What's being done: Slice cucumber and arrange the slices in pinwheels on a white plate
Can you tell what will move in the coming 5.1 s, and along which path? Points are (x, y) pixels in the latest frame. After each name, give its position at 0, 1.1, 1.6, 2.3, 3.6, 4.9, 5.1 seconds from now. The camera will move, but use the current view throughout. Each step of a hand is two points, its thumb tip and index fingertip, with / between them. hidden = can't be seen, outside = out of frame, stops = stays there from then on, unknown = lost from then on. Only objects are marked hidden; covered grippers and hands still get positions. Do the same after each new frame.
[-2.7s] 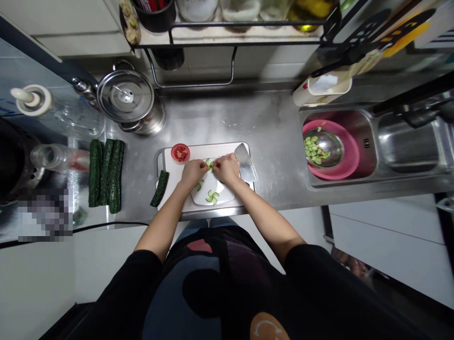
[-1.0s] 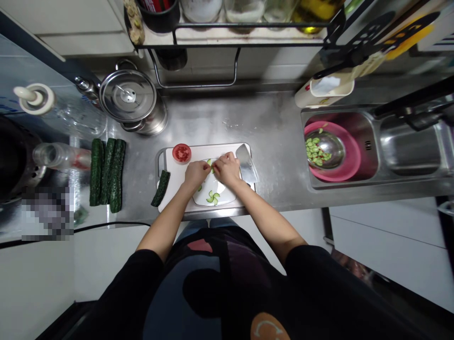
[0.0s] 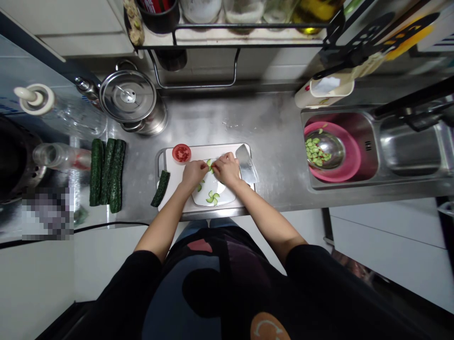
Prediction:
left hand: (206, 168)/(208, 169) (206, 167)/(209, 169) (206, 167)/(209, 169) (207, 168)/(210, 169) (179, 154)/(179, 154) (212, 201)/(213, 204) (212, 200)/(213, 203)
right hand: (213, 166)/(212, 168) (212, 166)/(212, 167) (212, 166)/(211, 167) (214, 166)/(212, 167) (207, 193)/(206, 195) (216, 199)/(212, 200) (217, 199)/(212, 200)

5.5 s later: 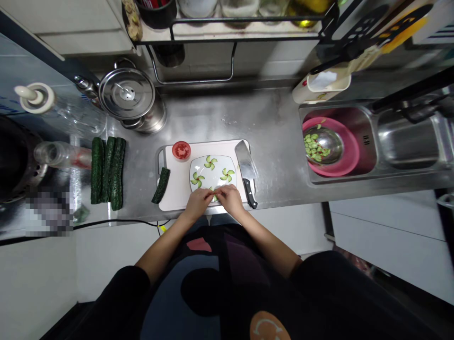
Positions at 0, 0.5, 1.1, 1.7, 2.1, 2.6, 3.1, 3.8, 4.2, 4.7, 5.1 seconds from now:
pinwheel of cucumber slices: (210, 162) (210, 162) (210, 162) (210, 162) (210, 162) (210, 162) (201, 166) stops
left hand: (211, 195)/(214, 195) (211, 195)/(212, 193) (210, 196)/(212, 193) (200, 195)/(202, 193) (185, 194)/(182, 190) (195, 197)/(193, 194) (189, 201)/(185, 197) (189, 201)/(186, 197) (189, 200)/(186, 197) (189, 201)/(187, 195) (194, 201)/(187, 192)
right hand: (218, 194)/(213, 195) (217, 194)/(213, 195) (218, 195)/(214, 196) (223, 193)/(221, 196) (240, 192)/(237, 184) (234, 193)/(232, 185) (227, 195)/(225, 189) (227, 195)/(226, 188) (227, 195)/(226, 188) (226, 192)/(226, 188) (224, 191)/(225, 189)

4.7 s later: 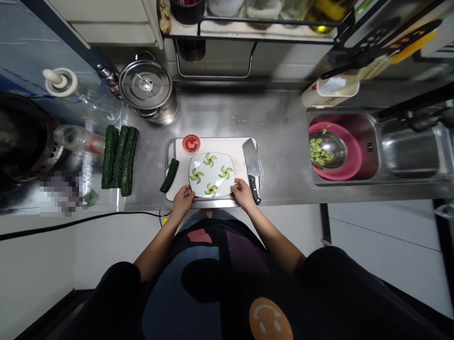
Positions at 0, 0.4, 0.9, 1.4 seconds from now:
white square plate: (211, 175) (212, 175) (217, 176) (266, 186)
pinwheel of cucumber slices: (209, 160) (210, 160) (217, 160) (269, 170)
left hand: (195, 192)/(194, 186) (200, 192)/(193, 184) (204, 193)/(196, 185) (206, 190)/(201, 185)
right hand: (232, 187)/(231, 183) (229, 185)/(231, 183) (230, 184)/(229, 181) (275, 198)/(275, 192)

